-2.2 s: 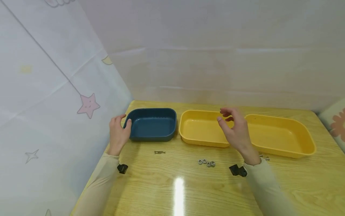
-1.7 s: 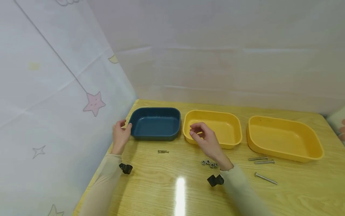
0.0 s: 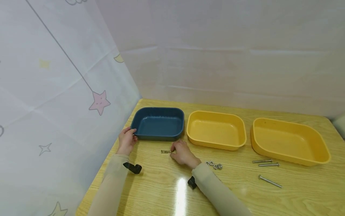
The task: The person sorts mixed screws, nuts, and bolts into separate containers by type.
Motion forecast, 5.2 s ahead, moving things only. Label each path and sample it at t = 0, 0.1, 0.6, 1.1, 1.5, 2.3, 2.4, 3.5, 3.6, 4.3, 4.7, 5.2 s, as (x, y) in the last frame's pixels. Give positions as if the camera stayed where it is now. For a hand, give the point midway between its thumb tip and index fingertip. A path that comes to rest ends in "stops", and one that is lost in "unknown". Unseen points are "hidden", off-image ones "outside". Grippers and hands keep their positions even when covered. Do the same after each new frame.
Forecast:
small dark screw: hidden hidden (168, 153) (169, 154) (169, 153) (170, 152) (170, 153) hidden hidden (169, 140) (169, 136) (171, 135)
right hand: (167, 153) (167, 153) (167, 154) (168, 156) (169, 156) (170, 155) (170, 155) (169, 152) (169, 151) (169, 143) (169, 139) (169, 137)

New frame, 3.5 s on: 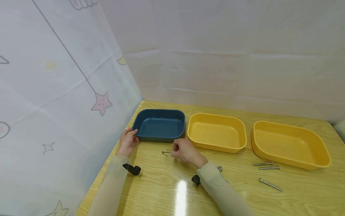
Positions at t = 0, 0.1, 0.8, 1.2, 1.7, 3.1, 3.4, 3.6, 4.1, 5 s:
small dark screw: hidden hidden (170, 141) (170, 137) (172, 137) hidden hidden (176, 126) stops
right hand: (169, 153) (170, 152) (170, 144) (169, 140) (170, 139) (170, 136) (170, 136) (169, 136) (165, 144) (164, 153)

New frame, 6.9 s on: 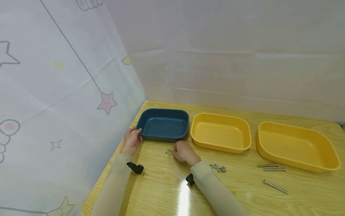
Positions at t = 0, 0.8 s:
right hand: (171, 155) (169, 147)

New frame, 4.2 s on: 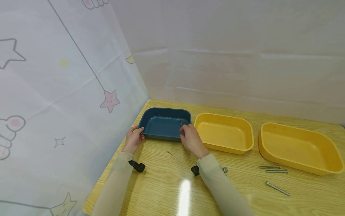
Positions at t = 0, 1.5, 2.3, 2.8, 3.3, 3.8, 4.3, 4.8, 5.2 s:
small dark screw: (170, 153) (170, 153) (170, 153) (170, 154) (170, 149) (170, 147) (170, 141) (173, 134) (175, 132)
right hand: (176, 134) (167, 153) (167, 155) (169, 156) (168, 150) (166, 147) (166, 141) (169, 135) (172, 133)

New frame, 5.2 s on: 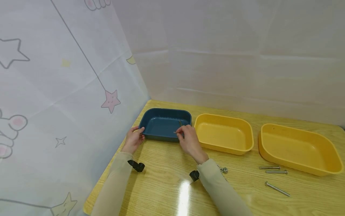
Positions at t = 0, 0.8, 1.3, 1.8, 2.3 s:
small dark screw: (176, 132) (177, 134) (179, 134) (179, 124) (179, 124)

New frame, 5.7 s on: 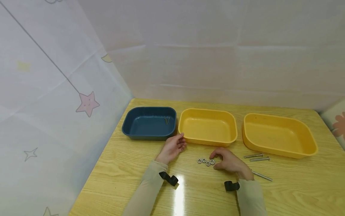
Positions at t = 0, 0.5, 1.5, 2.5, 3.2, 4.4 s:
silver hex nut: (212, 162) (212, 162) (212, 162) (212, 161) (219, 149) (232, 135)
right hand: (208, 164) (208, 163) (208, 164) (209, 162) (215, 151) (228, 136)

